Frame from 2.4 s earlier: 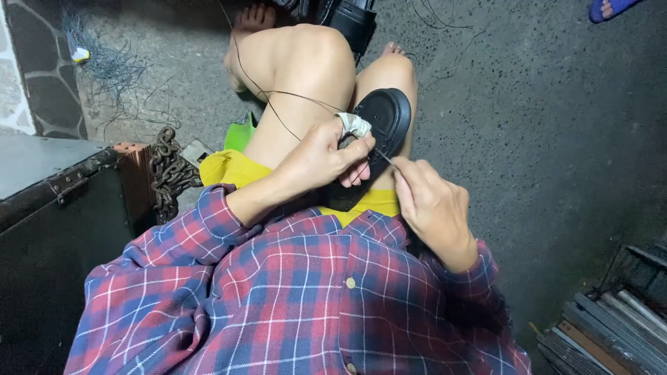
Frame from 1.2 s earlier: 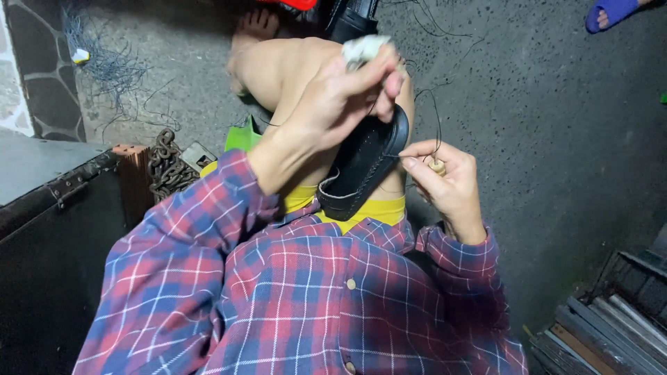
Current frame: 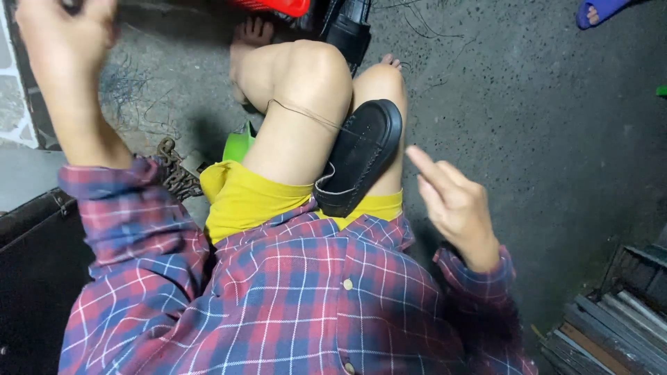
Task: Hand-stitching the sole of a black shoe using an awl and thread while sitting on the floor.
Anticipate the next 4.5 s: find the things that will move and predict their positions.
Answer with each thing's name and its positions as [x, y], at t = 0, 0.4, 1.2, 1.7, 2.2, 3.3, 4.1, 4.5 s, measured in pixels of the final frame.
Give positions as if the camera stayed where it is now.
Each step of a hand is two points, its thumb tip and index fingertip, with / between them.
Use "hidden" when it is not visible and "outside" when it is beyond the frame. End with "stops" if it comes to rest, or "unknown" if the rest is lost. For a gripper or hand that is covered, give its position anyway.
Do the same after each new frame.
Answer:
wooden-handled awl: hidden hidden hidden hidden hidden [437, 177] [407, 171] [498, 172]
black thread: [311, 117] [355, 144] [238, 83] [238, 83] [269, 103] [295, 124] [289, 125] [282, 124]
left hand: outside/[97, 13] [381, 122]/[386, 101] [393, 133]/[373, 110] [390, 127]/[393, 106] [363, 161]/[372, 157] [350, 168]/[338, 164] [372, 149]/[358, 152] [360, 142]/[358, 151]
right hand: [425, 179]/[414, 153] [416, 171]/[396, 143] [419, 160]/[393, 140] [405, 155]/[390, 139] [406, 161]/[393, 147] [407, 168]/[410, 161] [398, 173]/[395, 165] [444, 164]/[428, 156]

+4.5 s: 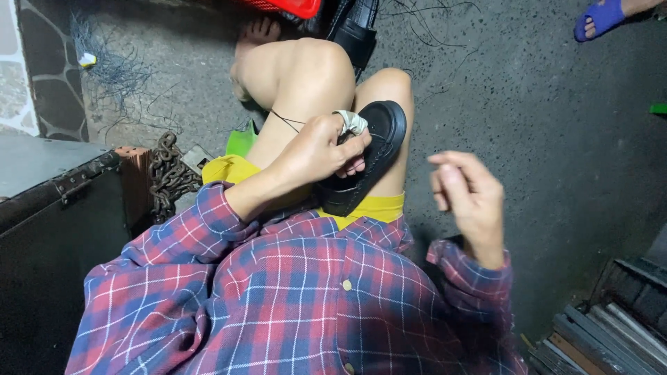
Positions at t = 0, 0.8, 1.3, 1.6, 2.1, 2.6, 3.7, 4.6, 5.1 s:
black slide sandal: [371, 156] [367, 156] [357, 162] [357, 162] [357, 170] [385, 179] [391, 181] [356, 156] [357, 157]
wooden-handled awl: [499, 178] [653, 187] [434, 150] [430, 150] [421, 136] [453, 164] [459, 172] [415, 136] [413, 140]
black thread: [292, 122] [481, 145] [413, 104] [413, 93] [382, 76] [237, 148] [235, 151] [333, 190] [331, 192]
left hand: [367, 143]/[365, 152] [367, 136]/[378, 121] [374, 132]/[384, 114] [431, 43]/[416, 56] [401, 27]/[398, 33] [362, 167]/[353, 158] [369, 175]/[371, 172] [305, 195]/[325, 174] [291, 217]/[269, 215]
right hand: [449, 167]/[433, 159] outside [403, 149]/[409, 152] [396, 156]/[395, 159] [393, 133]/[407, 118] [441, 165]/[445, 138] [462, 179]/[454, 152] [391, 135]/[397, 113] [384, 141]/[394, 119]

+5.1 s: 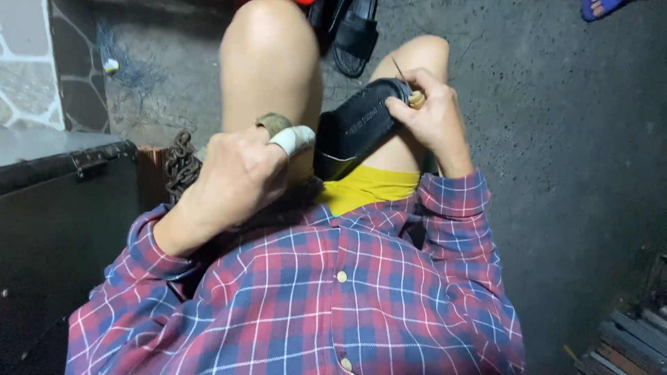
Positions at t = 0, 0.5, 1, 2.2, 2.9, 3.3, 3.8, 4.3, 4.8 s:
black slide sandal: [361, 125] [363, 118] [363, 118] [362, 118] [359, 113] [370, 92] [372, 106] [372, 100] [374, 96]
wooden-handled awl: [415, 98] [426, 130] hidden hidden hidden hidden hidden [440, 129] [405, 136]
black thread: [336, 157] [310, 137] [314, 76] [284, 69] [284, 69] [275, 68] [278, 87] [292, 71] [293, 78]
left hand: [293, 172]/[271, 168] [247, 160]/[255, 144] outside [390, 92]/[390, 80] [387, 82]/[392, 56] [368, 109]/[370, 106] [369, 110]/[370, 87] [360, 111]/[344, 108] [378, 112]/[358, 118]
right hand: [386, 102]/[394, 79] [400, 143]/[398, 139] [428, 114]/[421, 82] [416, 129]/[393, 101] [403, 111]/[389, 95] [401, 116]/[391, 105] [403, 118]/[388, 104] [418, 133]/[420, 109] [388, 132]/[385, 130]

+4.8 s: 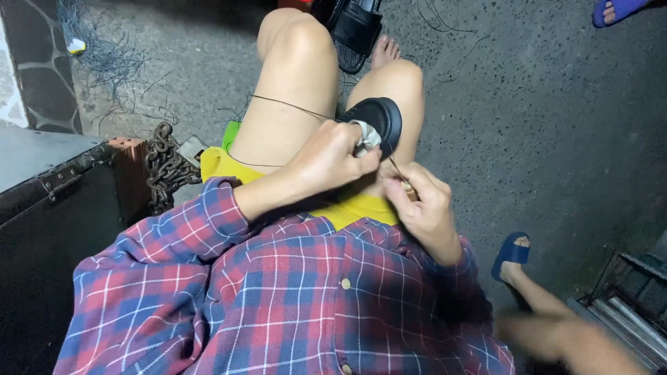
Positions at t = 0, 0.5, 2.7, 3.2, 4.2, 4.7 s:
black slide sandal: [377, 130] [374, 136] [363, 143] [374, 143] [370, 147] [374, 140]
black thread: [292, 106] [284, 104] [304, 100] [295, 89] [295, 89] [284, 96]
left hand: [380, 154]/[358, 154] [366, 136]/[365, 148] [87, 21]/[91, 15] [387, 163]/[385, 106] [392, 163]/[372, 128] [368, 156]/[353, 150]
right hand: [389, 178]/[386, 177] [450, 183]/[444, 161] [425, 170]/[415, 143] [419, 167]/[397, 143] [413, 151]/[398, 142] [411, 154]/[399, 145]

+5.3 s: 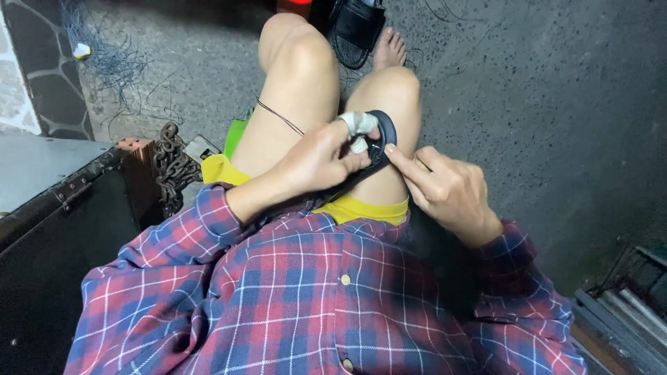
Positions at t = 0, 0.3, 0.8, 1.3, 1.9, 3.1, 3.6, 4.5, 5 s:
black slide sandal: [373, 152] [372, 153] [371, 145] [372, 149] [368, 157] [334, 192] [334, 192] [362, 165] [364, 165]
wooden-handled awl: hidden [429, 167] [426, 181] [387, 173] [570, 192] [428, 161] hidden hidden hidden
black thread: [281, 118] [279, 120] [283, 126] [279, 125] [404, 152] [305, 93] [306, 123] [278, 122] [278, 122]
left hand: [371, 161]/[372, 138] [370, 133]/[377, 112] [366, 166]/[359, 165] [365, 146]/[360, 161] [350, 151]/[370, 131] [377, 170]/[383, 165] [146, 51]/[122, 50] [377, 189]/[377, 128] [386, 183]/[356, 155]
right hand: [408, 169]/[388, 155] [456, 190]/[429, 164] [393, 171]/[395, 166] [395, 181]/[387, 170] [643, 143]/[630, 144] [391, 172]/[391, 167] [422, 183]/[410, 157] [426, 182]/[393, 154] [413, 173]/[397, 165]

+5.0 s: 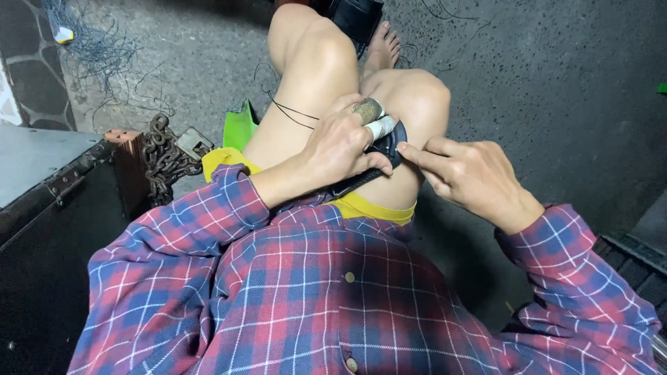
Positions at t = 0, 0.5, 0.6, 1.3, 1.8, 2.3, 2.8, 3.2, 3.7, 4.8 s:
black slide sandal: [375, 156] [373, 156] [373, 156] [379, 154] [388, 156] [387, 142] [384, 151] [383, 158] [373, 154] [370, 169]
wooden-handled awl: hidden hidden hidden hidden [472, 170] [425, 191] [509, 183] [571, 177] [443, 137] [425, 153]
black thread: [296, 114] [287, 112] [282, 111] [290, 115] [299, 121] [297, 131] [291, 129] [426, 142] [403, 151] hidden
left hand: [398, 175]/[368, 147] [358, 157]/[342, 156] [344, 157]/[335, 156] [372, 159]/[377, 122] [376, 146]/[370, 124] [390, 159]/[367, 164] [375, 147]/[374, 155] [374, 152]/[382, 129] [380, 73]/[378, 73] [329, 153]/[327, 144]
right hand: [424, 165]/[408, 157] [423, 164]/[409, 155] [424, 164]/[409, 155] [425, 170]/[402, 157] [448, 181]/[439, 154] [400, 184]/[397, 184] [431, 168]/[422, 159] [631, 128]/[610, 114] [407, 148]/[410, 149] [402, 150]/[411, 124]

